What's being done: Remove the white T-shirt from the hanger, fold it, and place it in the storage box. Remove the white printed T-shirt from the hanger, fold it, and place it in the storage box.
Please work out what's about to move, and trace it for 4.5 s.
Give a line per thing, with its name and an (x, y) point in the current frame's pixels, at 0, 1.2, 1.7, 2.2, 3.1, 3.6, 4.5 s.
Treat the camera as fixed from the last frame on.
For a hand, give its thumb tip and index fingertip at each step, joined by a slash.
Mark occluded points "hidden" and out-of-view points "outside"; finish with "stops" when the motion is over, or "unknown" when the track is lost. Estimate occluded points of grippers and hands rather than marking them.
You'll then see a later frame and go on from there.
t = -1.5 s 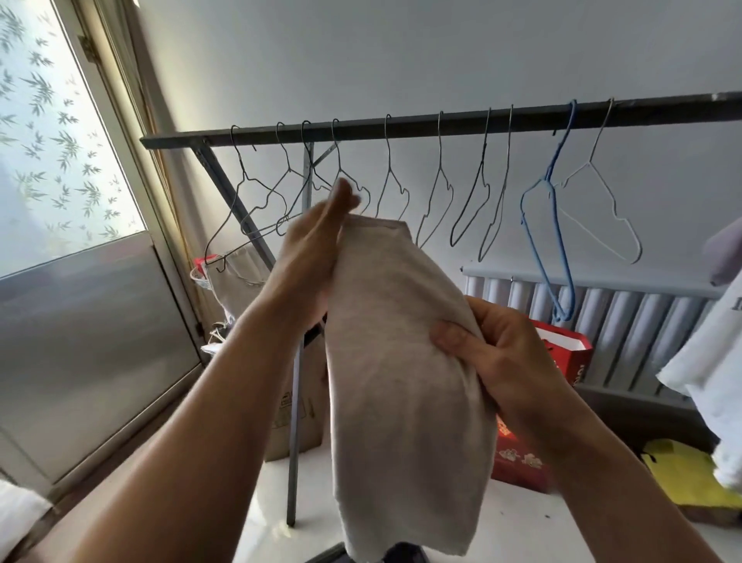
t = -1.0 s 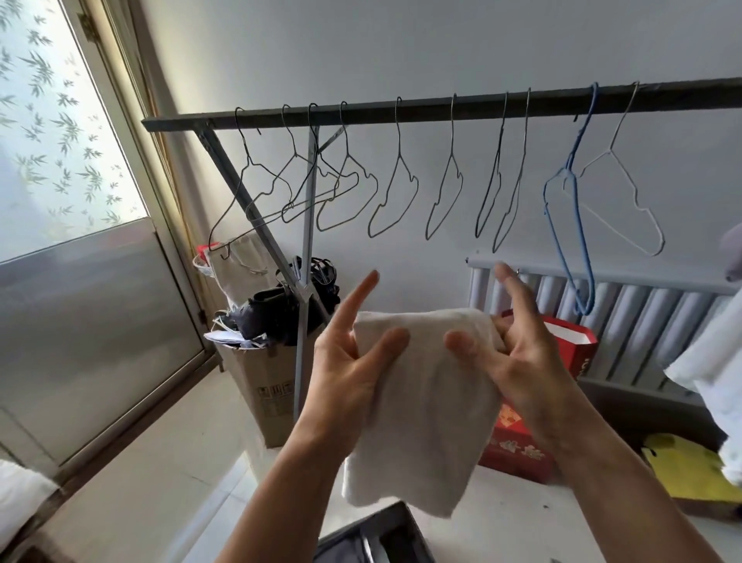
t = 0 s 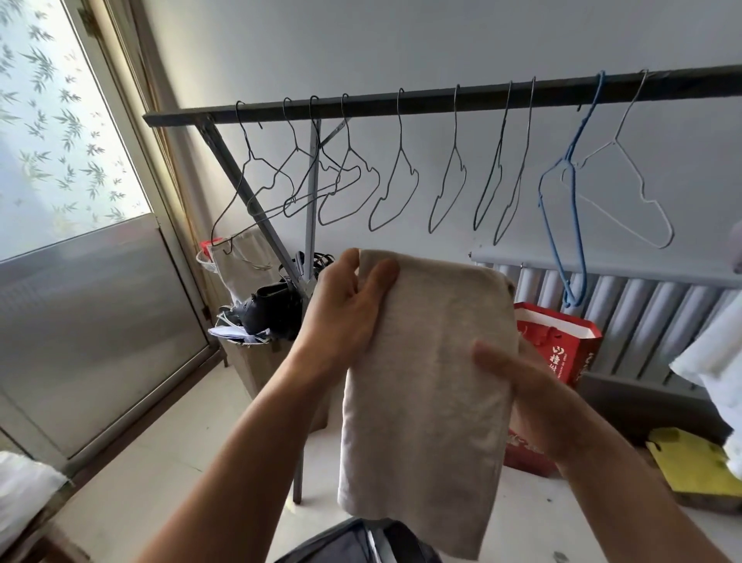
plain white T-shirt: (427, 395) (411, 355) (326, 381) (264, 414) (299, 530) outside (292, 535)
left hand: (397, 258)/(389, 276) (389, 344)/(415, 355) (311, 369)/(316, 367) (229, 376)/(251, 394) (271, 551)/(266, 545) outside (319, 524)/(324, 520)
right hand: (459, 347)/(437, 335) (420, 363)/(413, 343) (393, 371)/(410, 350) (276, 396)/(275, 399) (312, 521)/(309, 519) outside (330, 519)/(323, 515)

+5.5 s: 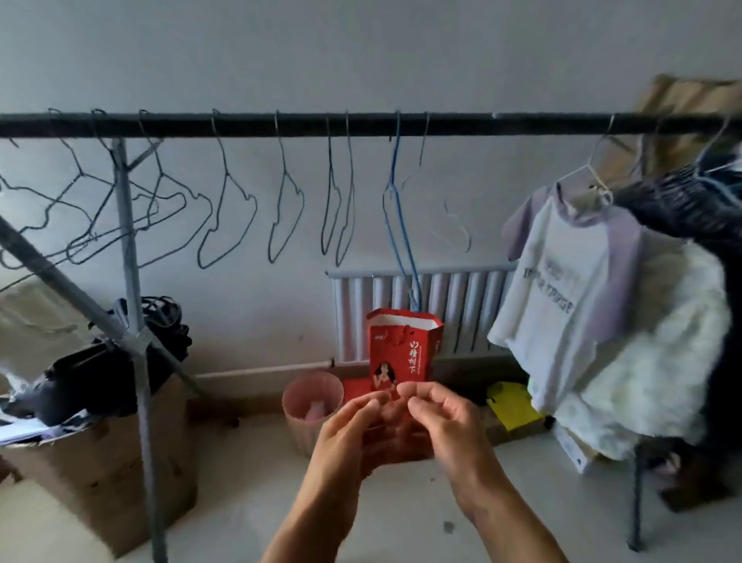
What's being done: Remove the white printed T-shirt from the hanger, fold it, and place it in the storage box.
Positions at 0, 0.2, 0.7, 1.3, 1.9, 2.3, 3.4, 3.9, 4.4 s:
white printed T-shirt with purple sleeves: (562, 290) (562, 290) (580, 290) (585, 272) (602, 363) (592, 370) (475, 358) (429, 370) (427, 397)
white wire hanger: (586, 180) (586, 180) (611, 173) (606, 154) (648, 208) (625, 226) (508, 213) (530, 230) (616, 236)
left hand: (380, 406)/(396, 399) (473, 372)/(483, 366) (547, 331)/(554, 330) (555, 320)/(558, 321) (526, 238)/(519, 221) (507, 239)/(526, 242) (441, 210)/(436, 226) (443, 219)/(440, 235) (421, 263)/(429, 277)
right hand: (413, 398)/(398, 393) (519, 350)/(505, 345) (638, 196)/(643, 194) (635, 183)/(638, 202) (713, 236)/(717, 230) (709, 248)/(714, 248) (622, 239)/(621, 252) (603, 258)/(575, 236) (720, 201)/(692, 224)

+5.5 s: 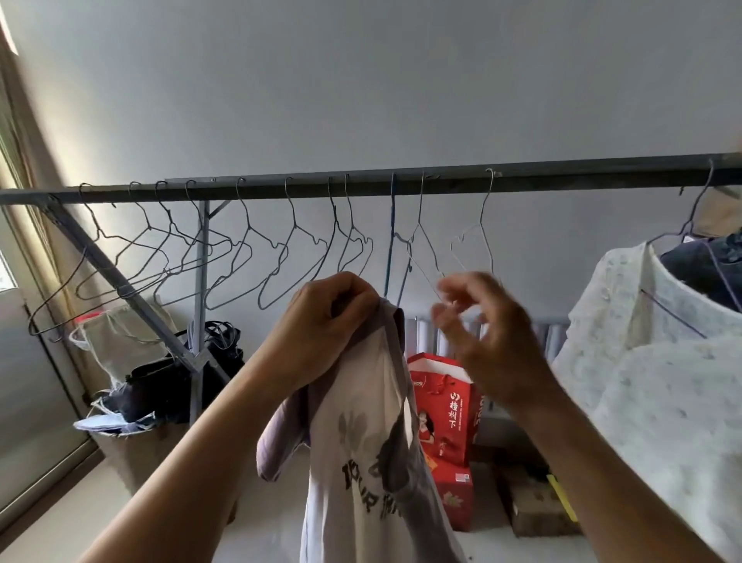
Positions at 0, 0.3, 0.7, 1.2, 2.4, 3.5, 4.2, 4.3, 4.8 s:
white printed T-shirt with purple sleeves: (362, 447) (354, 466) (331, 447) (366, 479) (407, 535) (367, 474) (396, 472) (405, 473) (408, 458)
left hand: (370, 295)/(377, 308) (365, 294)/(372, 308) (317, 297)/(322, 311) (287, 332)/(292, 346) (371, 352)/(414, 392) (407, 353)/(379, 346) (407, 293)/(387, 322) (414, 295)/(401, 322) (364, 264)/(388, 271)
right hand: (434, 308)/(435, 286) (367, 419)/(387, 380) (414, 396)/(410, 414) (448, 397)/(438, 374) (379, 383)/(382, 385) (469, 404)/(458, 406) (469, 337)/(480, 326) (460, 341)/(460, 334) (423, 417)/(427, 405)

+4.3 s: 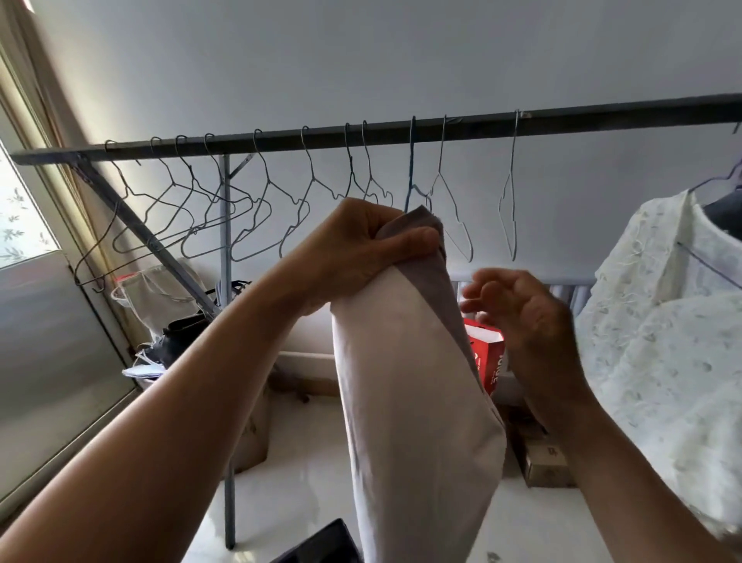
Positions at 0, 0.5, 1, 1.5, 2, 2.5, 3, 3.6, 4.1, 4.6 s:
white printed T-shirt with purple sleeves: (417, 400) (423, 384) (443, 453) (432, 445) (456, 434) (446, 441) (446, 383) (365, 440) (260, 477) (216, 500)
left hand: (430, 235)/(417, 262) (380, 201)/(405, 212) (430, 377)/(416, 329) (408, 344)/(389, 351) (439, 398)/(435, 399) (418, 343)/(417, 375) (430, 402)/(465, 420) (321, 435)/(338, 431) (155, 427)/(203, 436) (156, 479)/(138, 481)
right hand: (476, 280)/(476, 276) (436, 351)/(441, 342) (460, 372)/(493, 304) (472, 356)/(475, 342) (496, 300)/(476, 308) (483, 363)/(463, 360) (465, 385)/(457, 366) (407, 470)/(418, 433) (223, 438)/(230, 445) (171, 468)/(186, 473)

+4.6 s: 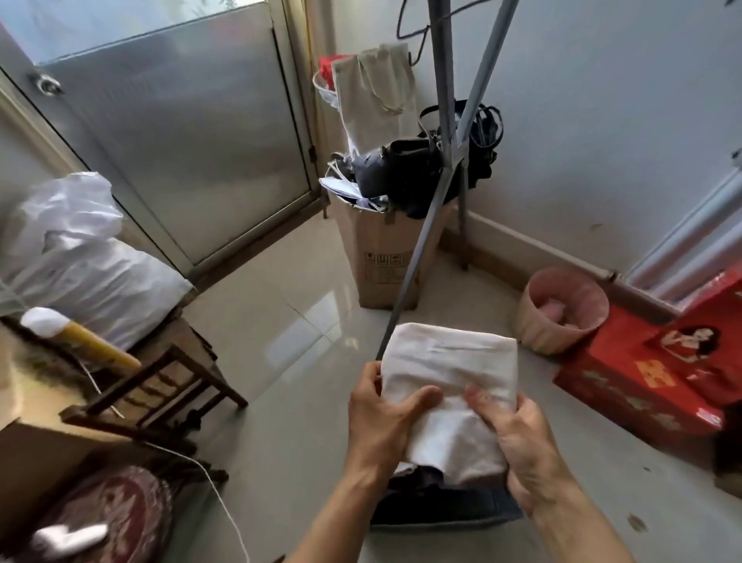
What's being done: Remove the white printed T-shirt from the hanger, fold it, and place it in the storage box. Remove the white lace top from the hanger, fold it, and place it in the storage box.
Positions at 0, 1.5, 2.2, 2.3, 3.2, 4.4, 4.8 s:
white printed T-shirt with purple sleeves: (450, 400) (398, 448) (398, 448) (398, 448) hidden hidden hidden
left hand: (440, 394)/(409, 377) (370, 452)/(367, 437) (387, 428)/(390, 423) (393, 423)/(397, 418) outside unknown
right hand: (462, 391)/(459, 388) (412, 444)/(423, 431) (441, 436)/(436, 431) (463, 439)/(458, 432) outside unknown

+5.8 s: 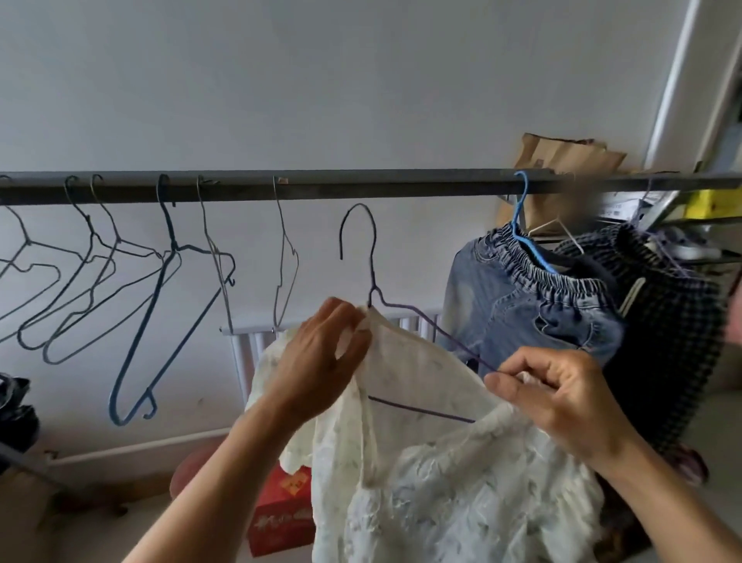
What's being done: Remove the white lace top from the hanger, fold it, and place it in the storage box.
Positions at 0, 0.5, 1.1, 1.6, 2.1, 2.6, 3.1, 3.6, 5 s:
white lace top: (429, 459) (390, 471) (351, 492) (287, 522) (258, 508) (304, 529) outside outside outside
purple wire hanger: (400, 339) (368, 347) (334, 372) (425, 336) (398, 242) (419, 283) (330, 331) (330, 331) hidden
left hand: (371, 331)/(367, 334) (325, 329)/(316, 338) (295, 350)/(290, 377) (250, 380)/(256, 389) (247, 360)/(253, 375) (256, 351)/(260, 369) (228, 481)/(223, 463) outside unknown
right hand: (480, 383)/(501, 401) (517, 372)/(532, 367) (481, 345)/(457, 370) (600, 337)/(584, 357) (476, 258)/(456, 266) (432, 353)/(451, 318) (273, 448)/(270, 457) (277, 459)/(241, 471) outside

